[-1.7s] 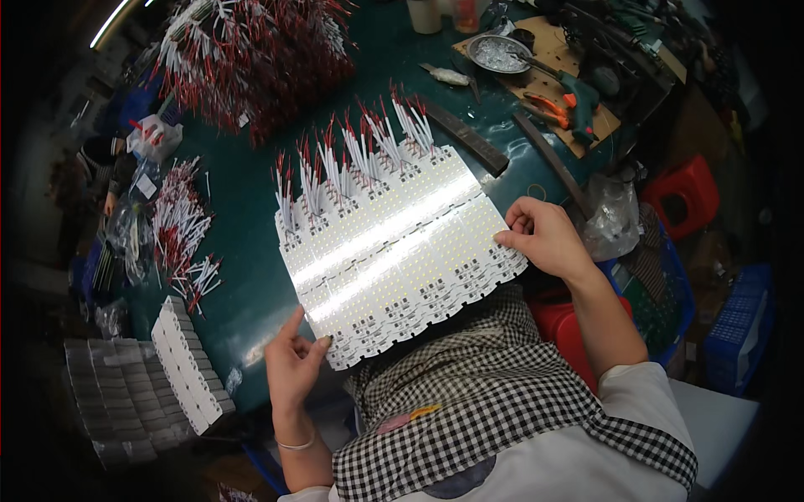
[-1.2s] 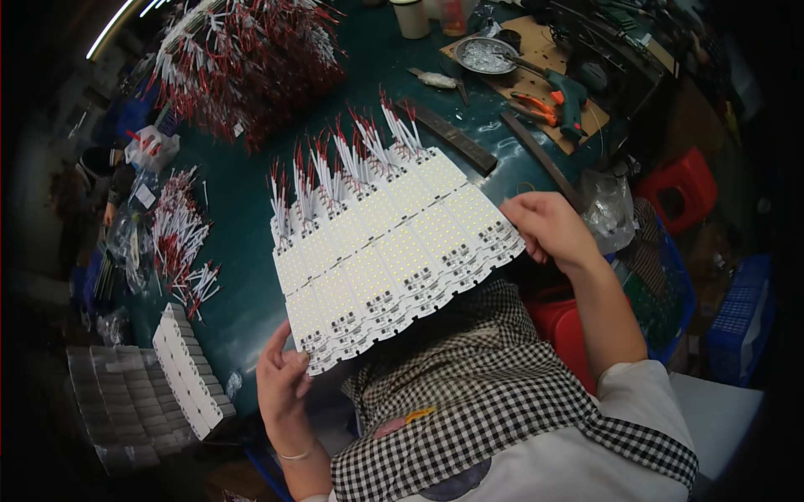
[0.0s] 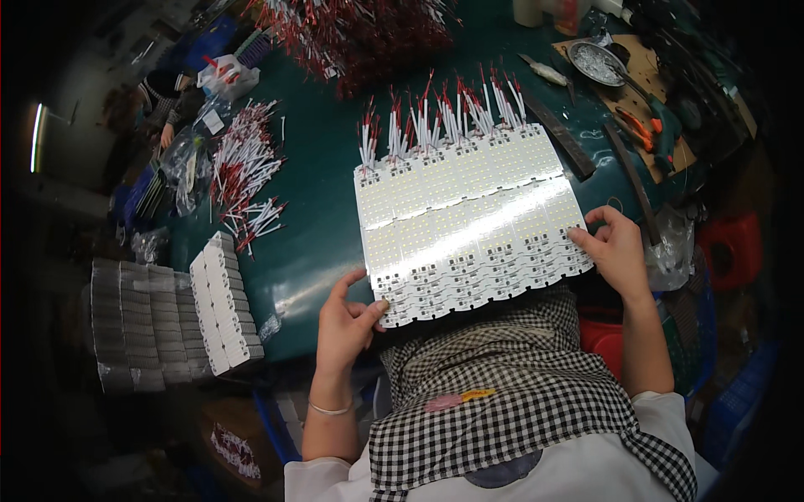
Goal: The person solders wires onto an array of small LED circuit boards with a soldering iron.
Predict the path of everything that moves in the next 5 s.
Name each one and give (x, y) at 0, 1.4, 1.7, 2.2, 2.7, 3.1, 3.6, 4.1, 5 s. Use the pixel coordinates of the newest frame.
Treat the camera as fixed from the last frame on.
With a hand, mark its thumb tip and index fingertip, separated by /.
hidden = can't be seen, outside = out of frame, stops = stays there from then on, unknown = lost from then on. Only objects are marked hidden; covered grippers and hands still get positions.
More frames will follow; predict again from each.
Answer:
stack of white LED circuit board panels: (470, 223) (468, 211) (463, 196) (460, 200) (458, 206) (452, 184) (457, 189) stops
left hand: (384, 304)/(364, 274) (365, 287)/(347, 265) (365, 279)/(355, 249) (372, 276)/(358, 248) (374, 286)/(358, 262) (364, 263)/(353, 233) (370, 269)/(354, 238) (359, 269)/(351, 250) (362, 262)/(358, 241)
right hand: (574, 231)/(590, 230) (561, 200)/(575, 215) (544, 180)/(563, 199) (538, 196)/(567, 205) (561, 196)/(578, 202) (538, 168)/(558, 185) (536, 179)/(560, 192) (551, 178)/(567, 195) (532, 172)/(559, 194)

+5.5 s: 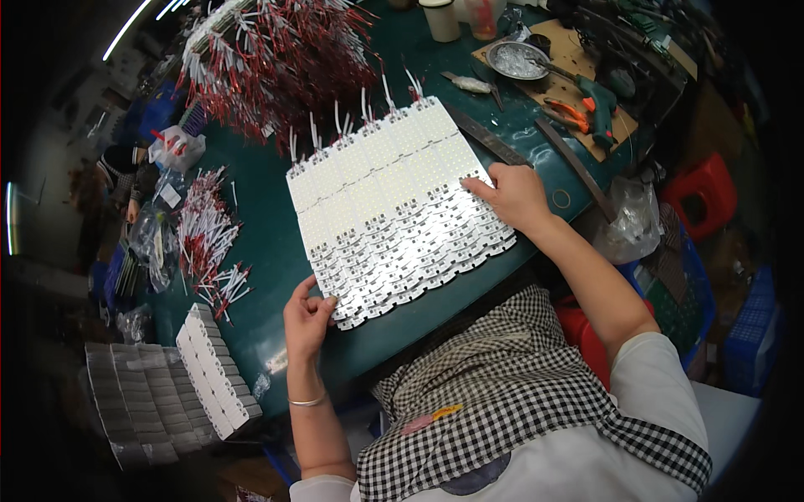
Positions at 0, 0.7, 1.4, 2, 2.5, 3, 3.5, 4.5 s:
stack of white LED circuit board panels: (398, 211) (397, 213) (391, 202) (392, 201) (395, 202) (386, 196) stops
left hand: (333, 297)/(320, 276) (356, 330)/(321, 297) (329, 290)/(315, 271) (335, 306)/(317, 300) (321, 290)/(312, 270) (332, 283)/(313, 261) (346, 302)/(312, 267) (344, 299)/(321, 263)
right hand: (465, 182)/(499, 190) (490, 199)/(512, 200) (454, 157)/(478, 172) (481, 171)/(503, 188) (464, 159)/(485, 195) (446, 157)/(471, 167) (448, 168)/(476, 173) (460, 173)/(487, 174)

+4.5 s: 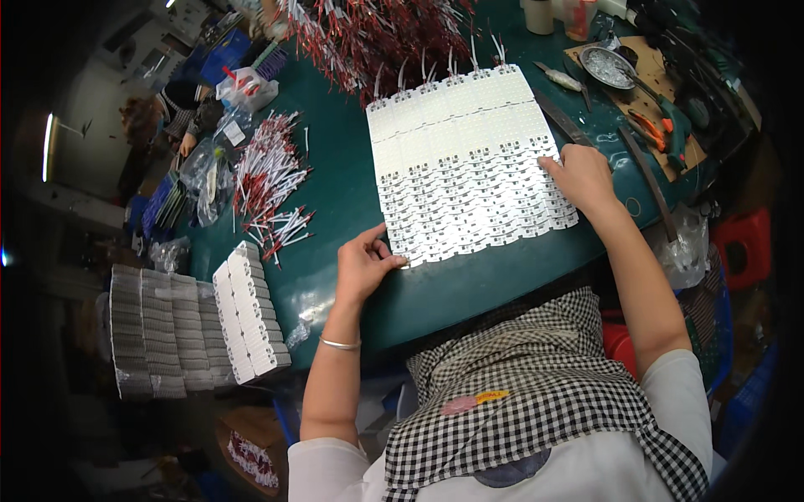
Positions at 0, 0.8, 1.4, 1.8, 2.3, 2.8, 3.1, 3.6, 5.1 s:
stack of white LED circuit board panels: (470, 166) (470, 165) (465, 167) (470, 167) (471, 165) (471, 163) (471, 164) (470, 160) (493, 177)
left hand: (403, 263)/(387, 224) (401, 263)/(387, 232) (398, 262)/(383, 232) (393, 263)/(383, 235) (394, 246)/(377, 234) (398, 240)/(379, 229) (398, 240)/(380, 231) (395, 240)/(378, 229) (427, 117)/(421, 111)
right hand: (543, 162)/(567, 169) (529, 147)/(561, 168) (530, 155)/(564, 172) (541, 155)/(570, 168) (536, 142)/(555, 165) (534, 160)/(545, 153) (537, 156)/(544, 152) (530, 151)/(540, 151) (504, 289)/(516, 257)

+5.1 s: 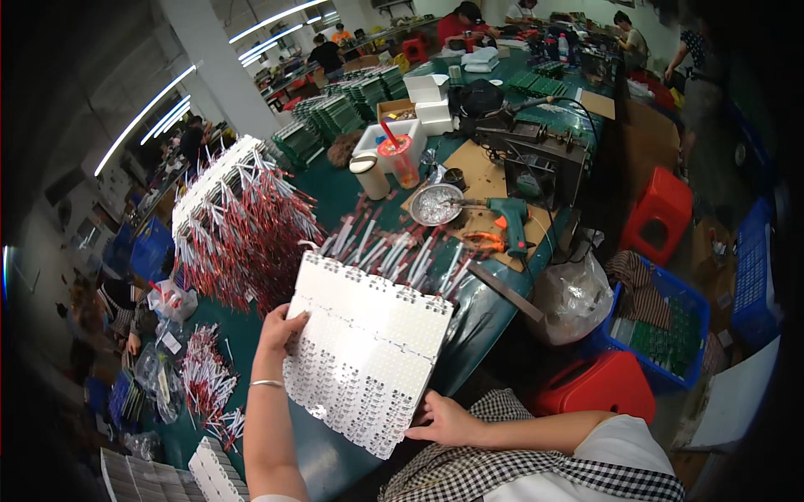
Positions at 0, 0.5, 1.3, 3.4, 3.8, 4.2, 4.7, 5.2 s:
stack of white LED circuit board panels: (364, 351) (396, 340) (404, 335) (391, 341) stops
green soldering gun: (509, 211) (509, 211) (509, 211) hidden (402, 246) (363, 283) (365, 289) (311, 327)
dark flat metal bar: (505, 291) (514, 299) (541, 299) (383, 308) stops
handful of red and white wires: hidden hidden hidden (233, 407) (215, 384) (222, 407) (239, 416) (325, 394)
left hand: (308, 315)/(304, 308) (350, 301)/(340, 302) (325, 341)/(308, 326) (252, 403)/(236, 401) (229, 385)/(222, 392) (228, 392)/(226, 389) (244, 404)/(242, 400) (347, 400)/(333, 380)
right hand: (404, 429)/(410, 401) (514, 311)/(518, 303) (563, 333)/(570, 326) (603, 139)/(606, 129) (458, 266)/(463, 251) (431, 303)/(434, 282) (428, 311)/(433, 282) (341, 380)/(340, 347)

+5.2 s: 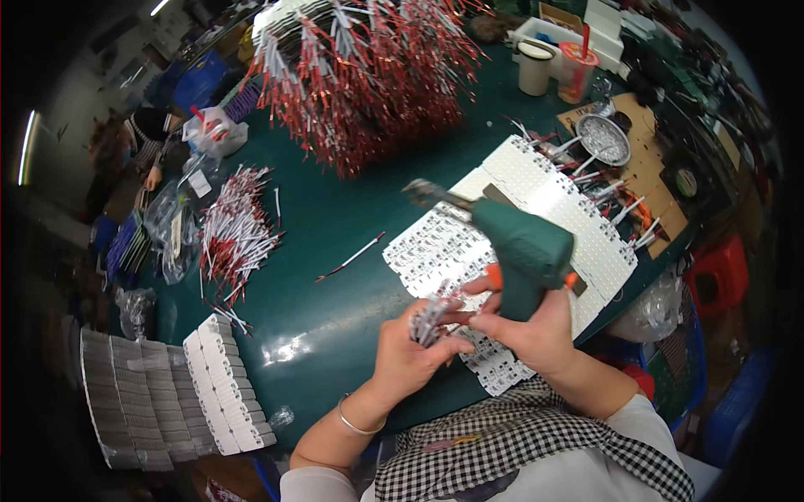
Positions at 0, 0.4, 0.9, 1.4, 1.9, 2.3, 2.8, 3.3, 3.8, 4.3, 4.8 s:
green soldering gun: (521, 245) (584, 240) (582, 264) (613, 265) (614, 258) (617, 243) (628, 244) (535, 255) (522, 277) (513, 281) (505, 281)
handful of red and white wires: (431, 319) (363, 322) (370, 315) (335, 320) (344, 309) (359, 246) (376, 294) (381, 296) (385, 299) stops
single white wire with red ends: (353, 256) (353, 256) (353, 256) (353, 256) (353, 256) (377, 241) hidden hidden hidden hidden hidden
left hand: (462, 336)/(447, 302) (390, 309)/(395, 308) (397, 309)/(389, 283) (356, 297)/(328, 268) (371, 299)/(362, 278) (371, 246)/(362, 240) (379, 285)/(385, 266) (380, 286)/(386, 267) (379, 290)/(388, 269) stops
right hand: (479, 315)/(491, 268) (519, 300)/(535, 258) (516, 310)/(531, 278) (540, 315)/(567, 266) (557, 308)/(580, 253) (580, 304)/(588, 254) (590, 304)/(596, 251) (506, 300)/(518, 266) (493, 334)/(492, 289) (486, 329)/(485, 303) (481, 327)/(480, 308)

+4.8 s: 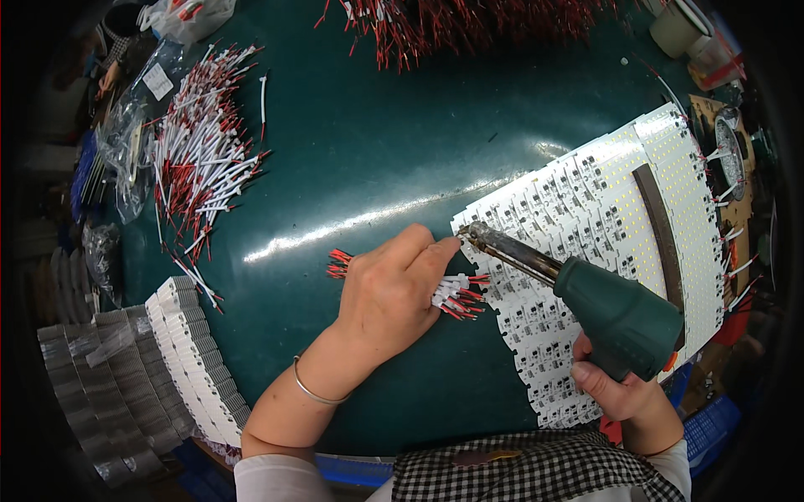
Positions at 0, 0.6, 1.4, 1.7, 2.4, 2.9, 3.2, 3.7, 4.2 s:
green soldering gun: (618, 316) (657, 329) (616, 341) (666, 328) (690, 294) (681, 301) (665, 306) (622, 316) (654, 308)
handful of red and white wires: (441, 290) (432, 287) (430, 294) (436, 295) (423, 263) (429, 271) (435, 277) (439, 277) (443, 278)
left hand: (430, 276)/(450, 243) (424, 271)/(448, 248) (433, 279)/(449, 253) (433, 273)/(452, 252) (433, 252)/(442, 240) (429, 250)/(454, 225) (429, 262)/(458, 232) (437, 264)/(458, 235) (436, 266)/(460, 235)
right hand: (572, 375)/(575, 343) (598, 391)/(614, 321) (571, 390)/(573, 350) (604, 391)/(620, 329) (640, 372)/(657, 288) (630, 374)/(641, 301) (613, 380)/(625, 305) (580, 372)/(584, 329) (592, 379)/(609, 313)

